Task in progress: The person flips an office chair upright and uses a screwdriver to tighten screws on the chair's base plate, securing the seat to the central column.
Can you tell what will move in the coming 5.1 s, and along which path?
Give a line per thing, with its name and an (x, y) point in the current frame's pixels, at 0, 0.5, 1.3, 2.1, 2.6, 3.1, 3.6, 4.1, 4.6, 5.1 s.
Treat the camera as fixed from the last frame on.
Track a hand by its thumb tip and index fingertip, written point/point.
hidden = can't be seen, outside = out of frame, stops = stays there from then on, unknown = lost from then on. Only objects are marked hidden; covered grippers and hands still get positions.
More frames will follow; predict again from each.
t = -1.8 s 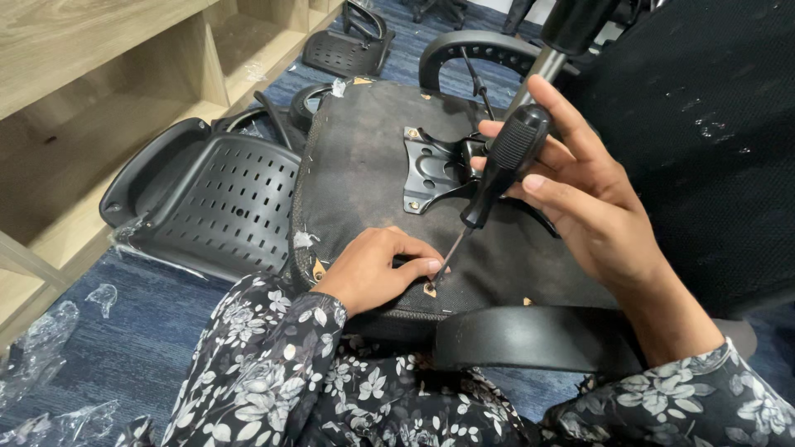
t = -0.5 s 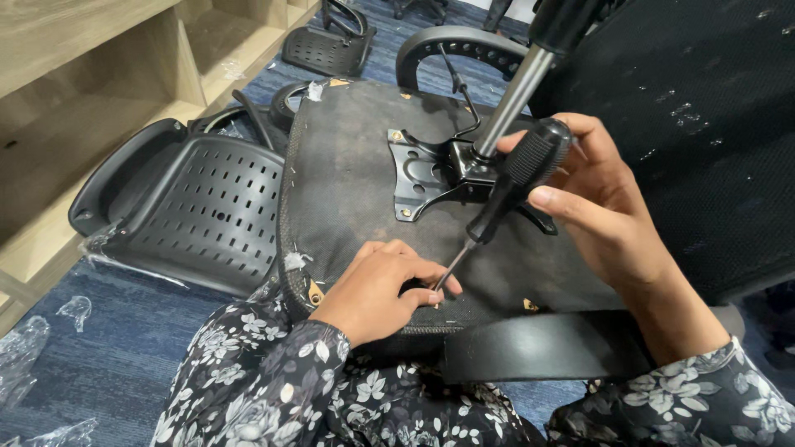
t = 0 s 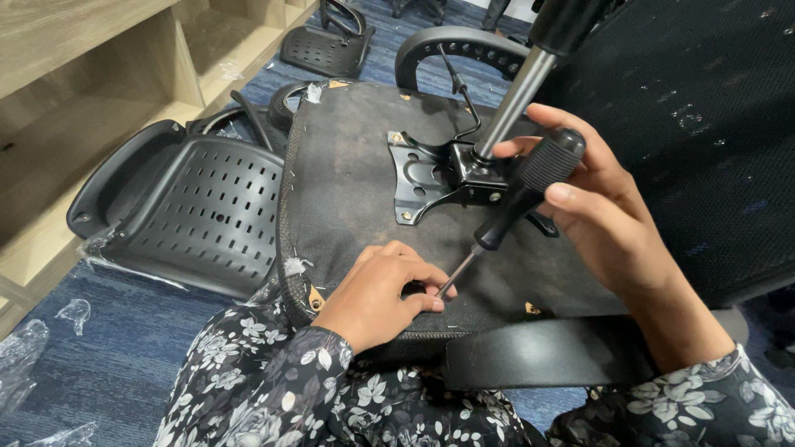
left hand: (441, 308)/(447, 294) (439, 295)/(448, 292) (442, 294)/(451, 289) (440, 307)/(449, 277) (441, 308)/(446, 281) stops
right hand: (550, 195)/(531, 116) (547, 184)/(541, 120) (549, 179)/(543, 111) (548, 186)/(548, 127) (549, 185)/(546, 116) (560, 184)/(542, 112) (571, 183)/(550, 103) (571, 173)/(548, 104) (552, 168)/(549, 119) (553, 171)/(548, 123)

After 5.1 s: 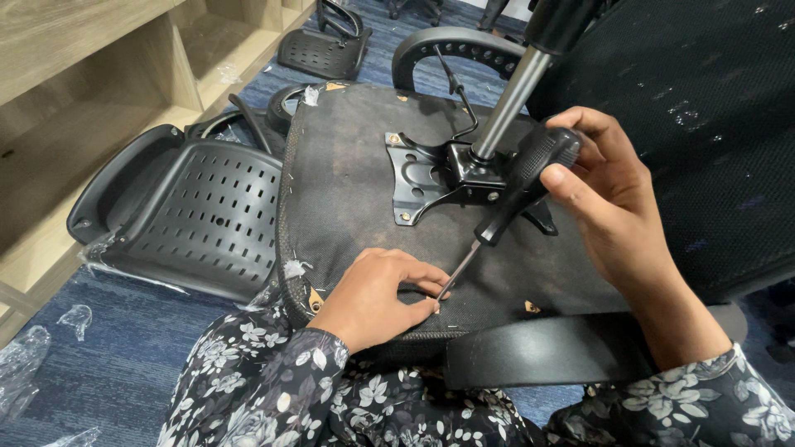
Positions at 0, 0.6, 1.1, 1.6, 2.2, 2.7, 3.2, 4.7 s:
left hand: (435, 306)/(444, 282) (439, 306)/(445, 282) (440, 303)/(446, 281) (441, 308)/(449, 286) (437, 307)/(450, 294) (439, 306)/(441, 291) (443, 309)/(444, 280) (432, 288)/(441, 266)
right hand: (548, 169)/(542, 121) (556, 179)/(531, 117) (548, 191)/(526, 112) (541, 202)/(521, 142) (556, 187)/(525, 137) (557, 176)/(522, 143) (550, 181)/(521, 147) (551, 200)/(521, 145)

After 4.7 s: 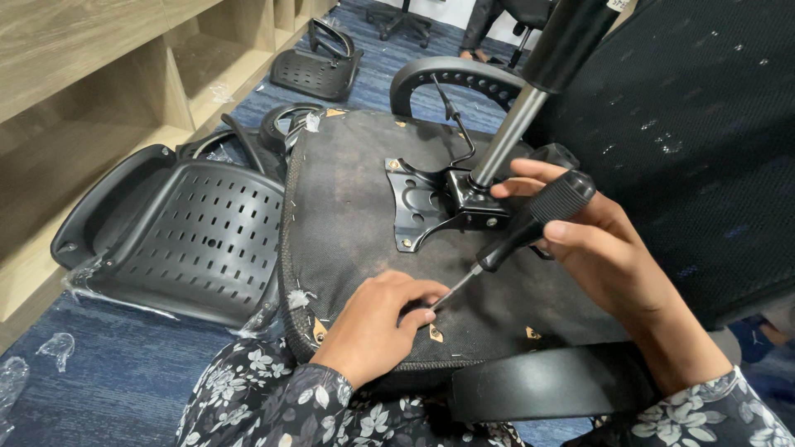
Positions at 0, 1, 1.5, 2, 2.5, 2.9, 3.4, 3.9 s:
black-handled screwdriver: (512, 241) (509, 243) (499, 234) (485, 230) (490, 232) (497, 235) (484, 233) (477, 230)
left hand: (432, 312)/(440, 290) (434, 320)/(445, 308) (441, 329)/(442, 313) (437, 325)/(443, 313) (442, 331)/(446, 315) stops
right hand: (547, 227)/(517, 174) (546, 220)/(523, 155) (544, 215)/(520, 157) (531, 211)/(472, 173) (535, 211)/(505, 170) (570, 179)/(487, 139) (542, 186)/(482, 133) (519, 182)/(487, 137)

